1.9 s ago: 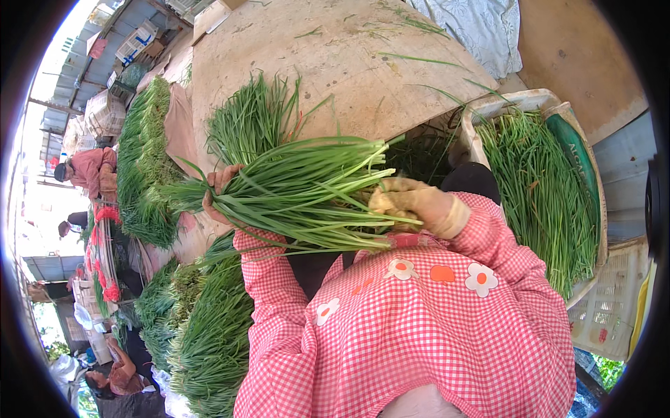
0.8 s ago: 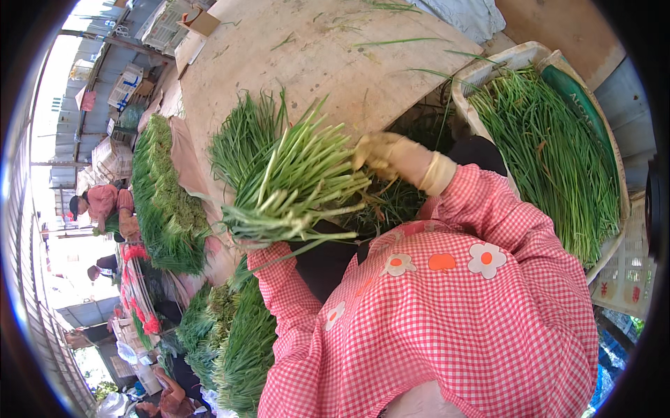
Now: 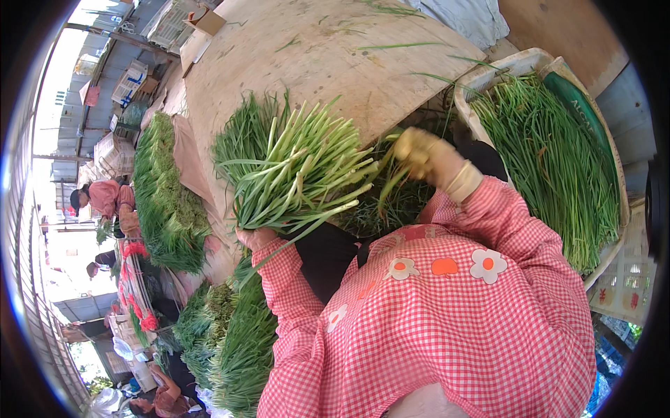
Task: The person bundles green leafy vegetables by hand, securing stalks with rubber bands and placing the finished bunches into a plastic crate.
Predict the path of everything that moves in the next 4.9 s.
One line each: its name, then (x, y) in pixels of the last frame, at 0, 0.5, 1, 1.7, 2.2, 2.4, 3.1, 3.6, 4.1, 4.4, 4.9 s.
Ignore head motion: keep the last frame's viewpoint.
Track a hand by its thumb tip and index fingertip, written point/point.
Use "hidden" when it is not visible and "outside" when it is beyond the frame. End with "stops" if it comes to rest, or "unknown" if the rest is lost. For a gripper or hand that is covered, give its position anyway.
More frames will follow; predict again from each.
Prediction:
bunch of green chives: (295, 176) (309, 187) (296, 179) (293, 201) (297, 208) (302, 206) (292, 191) (324, 190) (318, 168) (321, 177) (327, 184)
left hand: (237, 213)/(243, 201) (245, 206)/(250, 194) (228, 209)/(234, 194) (213, 215)/(222, 215) (214, 217)/(223, 213) (219, 214)/(226, 208) (221, 214)/(226, 198) (280, 200)/(246, 194) (250, 202)/(255, 190) (252, 203)/(258, 192) (257, 204)/(263, 193)
right hand: (413, 131)/(404, 145) (353, 170)/(351, 154) (429, 204)/(428, 196) (399, 143)/(397, 150) (356, 157)/(353, 166) (369, 153)/(368, 162) (414, 182)/(394, 138) (362, 143)/(358, 140) (396, 148)/(395, 141) (387, 151)/(381, 153) (376, 173)/(375, 153)

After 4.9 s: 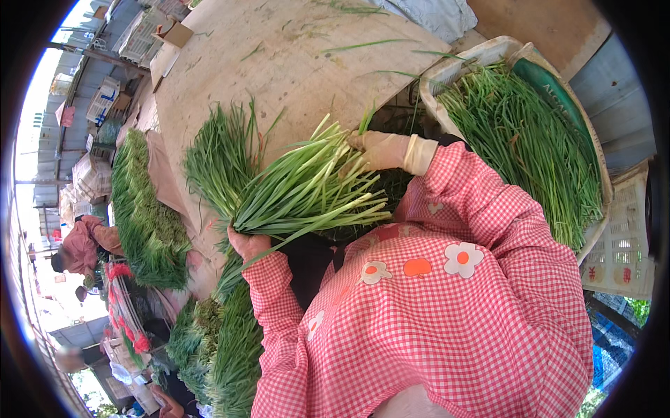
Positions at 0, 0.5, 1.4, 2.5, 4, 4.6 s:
bunch of green chives: (298, 190) (302, 197) (290, 204) (275, 203) (259, 196) (287, 173)
left hand: (231, 215)/(236, 204) (231, 217)/(238, 204) (213, 221)/(224, 203) (188, 209)/(196, 209) (186, 226)/(192, 207) (220, 216)/(227, 203)
right hand: (344, 175)/(343, 155) (363, 194)/(356, 183) (347, 183)/(337, 160) (353, 107)/(350, 120) (374, 200)/(349, 154) (334, 122)/(330, 122)

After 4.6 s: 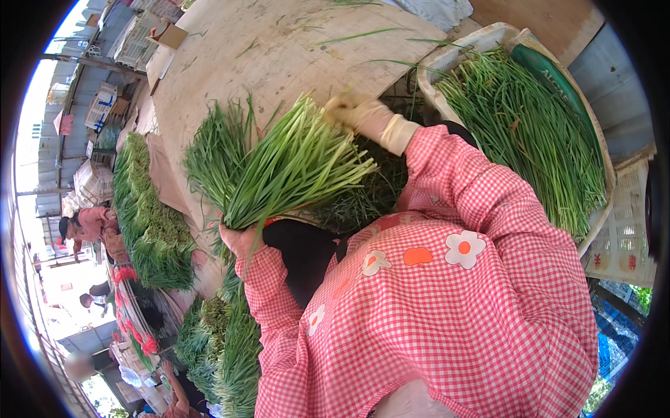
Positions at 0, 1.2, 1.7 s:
left hand: (222, 213)/(228, 199) (237, 212)/(238, 202) (233, 217)/(238, 203)
right hand: (332, 113)/(328, 113) (364, 213)/(381, 226) (329, 154)/(327, 169)

